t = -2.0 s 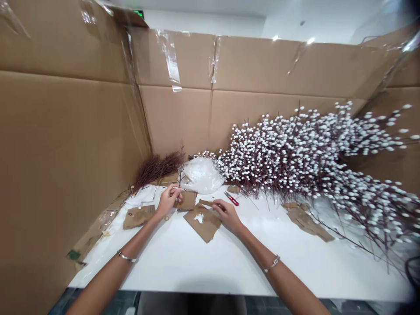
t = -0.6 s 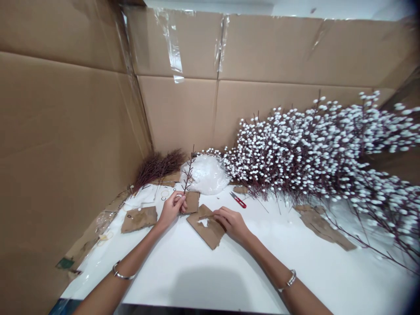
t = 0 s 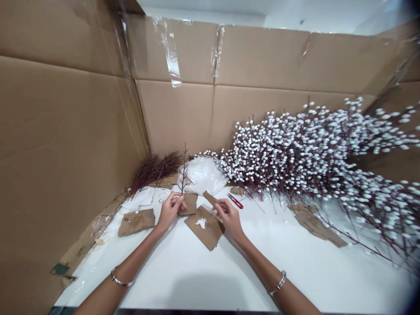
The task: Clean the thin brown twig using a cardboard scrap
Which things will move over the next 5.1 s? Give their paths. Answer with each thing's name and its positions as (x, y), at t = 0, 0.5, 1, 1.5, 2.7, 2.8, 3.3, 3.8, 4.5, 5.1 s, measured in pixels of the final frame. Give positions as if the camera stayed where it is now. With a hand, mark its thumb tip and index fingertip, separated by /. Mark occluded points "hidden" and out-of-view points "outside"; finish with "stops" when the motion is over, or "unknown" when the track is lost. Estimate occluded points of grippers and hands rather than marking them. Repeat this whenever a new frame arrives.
thin brown twig: (184, 173) (191, 175) (189, 174) (189, 174) (189, 174) (189, 174) (189, 174) (190, 174) (192, 175) (194, 175)
narrow cardboard strip: (212, 199) (205, 191) (206, 193) stops
right hand: (216, 205)/(215, 204) (207, 200)/(206, 197) (210, 203)/(208, 199) (210, 204)/(208, 199) (210, 204)/(209, 201) (210, 204)/(209, 201) (210, 205)/(210, 201) (210, 205)/(209, 201) stops

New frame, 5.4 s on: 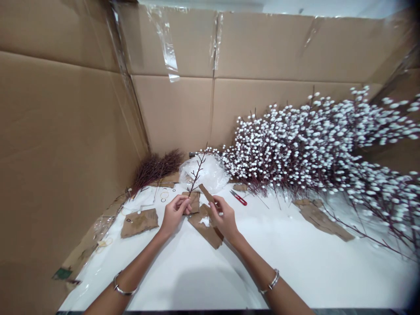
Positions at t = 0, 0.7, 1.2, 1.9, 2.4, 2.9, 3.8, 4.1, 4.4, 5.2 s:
narrow cardboard strip: (207, 194) (210, 192) (210, 193) (209, 194) (215, 189) (217, 189) (216, 190) stops
right hand: (212, 204)/(209, 200) (214, 203)/(212, 199) (214, 204)/(212, 199) (213, 203)/(210, 199) (218, 200)/(217, 196) stops

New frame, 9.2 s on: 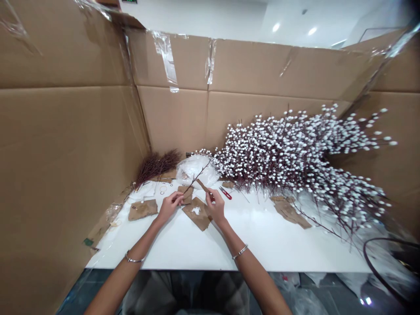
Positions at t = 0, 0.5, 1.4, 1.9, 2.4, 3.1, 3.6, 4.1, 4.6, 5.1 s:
thin brown twig: (196, 178) (196, 177) (196, 178) (195, 176) (192, 171) (207, 125) (206, 126) (208, 128) (210, 129) (206, 125)
narrow cardboard strip: (204, 187) (204, 187) (209, 186) (211, 185) (210, 181) (235, 140) (231, 138) stops
left hand: (182, 197)/(184, 196) (182, 197)/(184, 196) (184, 196)/(185, 196) (183, 196)/(184, 195) (184, 189)/(185, 189) (190, 157)/(191, 158) (185, 158)/(186, 159) (185, 160)/(186, 160) (186, 160)/(187, 161) (180, 160)/(181, 160)
right hand: (208, 195)/(205, 191) (208, 194)/(205, 190) (212, 192)/(210, 188) (213, 192)/(212, 188) (213, 188)/(212, 184) (235, 152)/(237, 147) (231, 151)/(232, 142) stops

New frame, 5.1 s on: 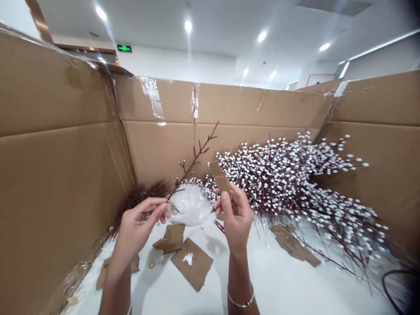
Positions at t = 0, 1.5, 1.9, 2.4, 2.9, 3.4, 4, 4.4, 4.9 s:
thin brown twig: (193, 163) (197, 163) (200, 165) (201, 165) (200, 165) (203, 170) (204, 177) stops
narrow cardboard strip: (221, 179) (224, 180) (223, 179) (220, 180) (220, 179) (230, 181) (239, 183) stops
right hand: (224, 195)/(225, 183) (226, 196)/(229, 188) (226, 194)/(227, 188) (224, 195)/(225, 189) (223, 194)/(224, 188) (232, 195)/(236, 189) (245, 196)/(249, 190) stops

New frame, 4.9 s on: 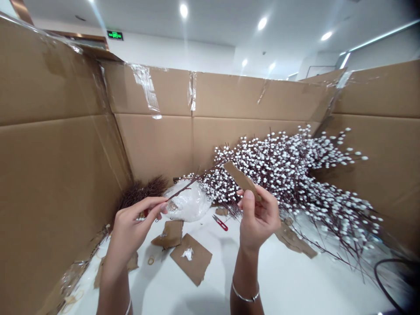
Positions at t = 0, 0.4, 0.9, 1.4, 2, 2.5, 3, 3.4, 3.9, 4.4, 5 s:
narrow cardboard strip: (241, 179) (241, 180) (240, 180) (237, 179) (243, 174) (233, 173) (232, 174) (232, 173) (234, 174) (232, 176) (233, 177)
left hand: (163, 206)/(166, 203) (163, 205)/(166, 203) (164, 205)/(167, 204) (164, 205)/(167, 203) (158, 202)/(161, 200) stops
right hand: (247, 194)/(252, 185) (246, 194)/(251, 185) (246, 193)/(250, 185) (244, 193)/(246, 184) (244, 189)/(248, 187) (236, 187)/(239, 186) (235, 186)/(238, 185) (235, 187)/(238, 185) (238, 189)/(242, 186) stops

